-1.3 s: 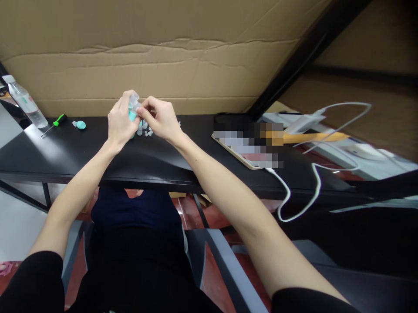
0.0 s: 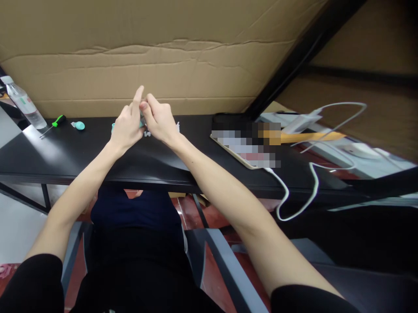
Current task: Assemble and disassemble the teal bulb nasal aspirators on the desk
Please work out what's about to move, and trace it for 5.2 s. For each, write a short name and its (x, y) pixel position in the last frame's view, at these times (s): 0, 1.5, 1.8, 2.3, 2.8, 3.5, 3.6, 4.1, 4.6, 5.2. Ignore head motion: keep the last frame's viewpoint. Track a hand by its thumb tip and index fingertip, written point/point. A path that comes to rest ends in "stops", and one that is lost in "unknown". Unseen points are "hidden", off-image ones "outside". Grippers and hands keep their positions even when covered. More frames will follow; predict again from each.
teal bulb: (141, 123) (97, 109) (93, 124) (93, 127) (97, 127) (96, 128) (97, 128) (94, 129) (92, 129) (91, 128)
clear plastic collar: hidden (190, 121) (188, 124) (184, 129) (185, 129) (185, 130) (185, 130) hidden hidden hidden
left hand: (146, 120)/(143, 91) (109, 105)/(100, 109) (104, 124)/(94, 124) (105, 129)/(93, 121) (108, 134)/(97, 126) (104, 125)/(98, 121) (105, 124)/(99, 121) (97, 113)/(97, 123) (101, 125)/(94, 120) (108, 126)/(108, 127)
right hand: (134, 102)/(135, 110) (184, 111)/(191, 117) (178, 115)/(191, 116) (180, 114)/(189, 122) (178, 118)/(187, 120) (176, 115)/(182, 130) (176, 114)/(183, 129) (185, 103)/(188, 122) stops

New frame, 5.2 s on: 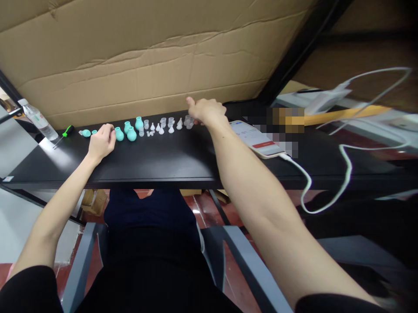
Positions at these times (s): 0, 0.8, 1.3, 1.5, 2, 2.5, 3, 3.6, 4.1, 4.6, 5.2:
teal bulb: (86, 133) (80, 124) (75, 117) (73, 114) (127, 110) (128, 122) (127, 124) (127, 126) (133, 132) (133, 134) (129, 127)
clear plastic collar: (82, 132) (78, 120) (76, 111) (75, 106) (138, 106) (140, 118) (132, 112) (134, 118) (142, 127) (142, 130) (137, 122)
white nozzle tip: (80, 132) (79, 117) (78, 105) (78, 99) (145, 101) (149, 105) (140, 114) (140, 121) (148, 126) (149, 133) (166, 133)
left hand: (112, 132)/(114, 132) (90, 108)/(89, 107) unknown
right hand: (187, 98)/(192, 114) (187, 95)/(190, 114) (187, 91)/(193, 104) (196, 73)/(195, 87) (144, 99)/(143, 113) (149, 101)/(150, 115) (143, 110)/(145, 122) (138, 116)/(146, 128) (139, 122)/(157, 128) (138, 130)/(162, 133) (133, 113)/(147, 129)

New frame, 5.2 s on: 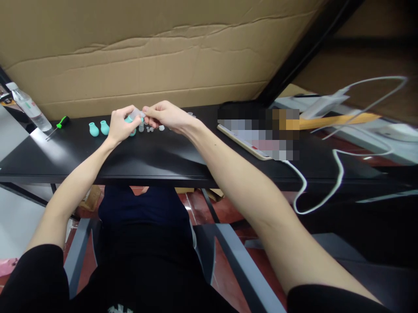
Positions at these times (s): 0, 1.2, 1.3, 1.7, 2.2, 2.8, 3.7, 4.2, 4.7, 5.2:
teal bulb: (129, 120) (140, 125) hidden hidden hidden (137, 118) (139, 120) (138, 117) (141, 121) (141, 120)
clear plastic collar: (137, 116) (145, 121) (149, 125) hidden hidden hidden hidden hidden hidden hidden
left hand: (144, 115)/(134, 124) (140, 124)/(144, 121) (143, 127)/(146, 124) (147, 128)/(150, 127) (146, 122)/(150, 113) (146, 113)/(144, 90) (149, 117)/(149, 100) (148, 116)/(146, 95) (148, 118)/(148, 89) (147, 122)/(151, 94)
right hand: (133, 105)/(147, 124) (166, 125)/(171, 126) (171, 131)/(174, 129) (172, 131)/(172, 130) (160, 124)/(168, 116) (140, 115)/(143, 116) (138, 120)/(145, 116) (138, 117)/(145, 116) (138, 119)/(146, 121) (142, 119)/(145, 121)

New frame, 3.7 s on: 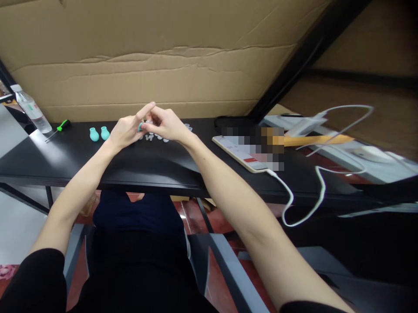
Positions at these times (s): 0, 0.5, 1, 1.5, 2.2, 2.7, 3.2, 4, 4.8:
teal bulb: (139, 127) (138, 125) (141, 128) (141, 128) (140, 123) (139, 126) (138, 125) (137, 128) (135, 119)
left hand: (149, 126)/(149, 109) (148, 124)/(147, 104) (148, 126)/(149, 99) (147, 130)/(152, 104) (144, 134)/(159, 117) (148, 131)/(148, 108) (145, 129)/(148, 105) (144, 130)/(147, 104) (145, 132)/(142, 106)
right hand: (138, 127)/(145, 124) (139, 124)/(145, 124) (138, 126)/(146, 128) (142, 126)/(144, 129) (143, 138)/(146, 137) (138, 130)/(145, 123) (144, 125)/(146, 125) (144, 130)/(145, 129) (145, 118)/(146, 117)

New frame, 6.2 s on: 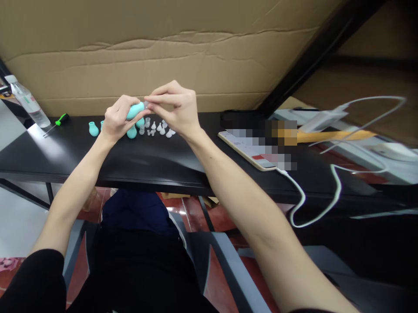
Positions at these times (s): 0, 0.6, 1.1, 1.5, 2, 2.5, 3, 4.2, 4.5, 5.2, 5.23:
teal bulb: (135, 110) (138, 111) (138, 111) (139, 113) (137, 114) (132, 112) (132, 111) (50, 122) (51, 126) (128, 116) (131, 113)
clear plastic collar: (147, 104) (149, 103) (147, 102) (148, 101) (149, 99) (149, 102) (152, 107) hidden hidden (142, 115) (145, 113)
left hand: (147, 121)/(137, 106) (146, 116)/(140, 107) (140, 114)/(143, 108) (141, 115)/(144, 109) (144, 117)/(142, 105) (148, 117)/(136, 103) (153, 113)/(137, 109) (70, 121)/(52, 124) (66, 129)/(56, 128) (143, 132)/(126, 117) (148, 130)/(129, 116)
right hand: (143, 108)/(142, 106) (144, 105)/(149, 106) (147, 105)/(149, 104) (147, 105)/(152, 102) (150, 105)/(155, 98) (151, 103)/(154, 97) (153, 86)/(159, 94) (157, 108)/(151, 111) (152, 113)/(147, 118) (132, 118)/(131, 120) (135, 115)/(134, 119)

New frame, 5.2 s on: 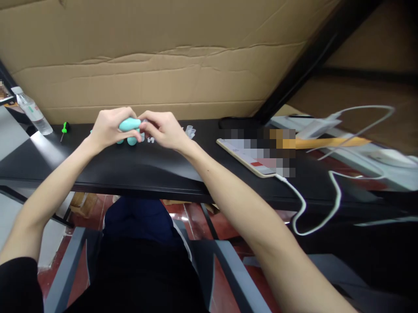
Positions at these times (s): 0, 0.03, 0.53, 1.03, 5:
teal bulb: (129, 124) (132, 121) (113, 92) (90, 123) (94, 135)
clear plastic collar: (143, 123) (146, 121) (196, 77) (197, 130) (196, 129)
left hand: (144, 140)/(127, 125) (149, 138)/(130, 124) (114, 88)/(118, 97) (101, 131)/(88, 119) (133, 118)/(131, 120)
right hand: (133, 126)/(132, 128) (136, 123)/(135, 127) (186, 76)/(184, 82) (194, 137)/(195, 131) (217, 141)/(232, 135)

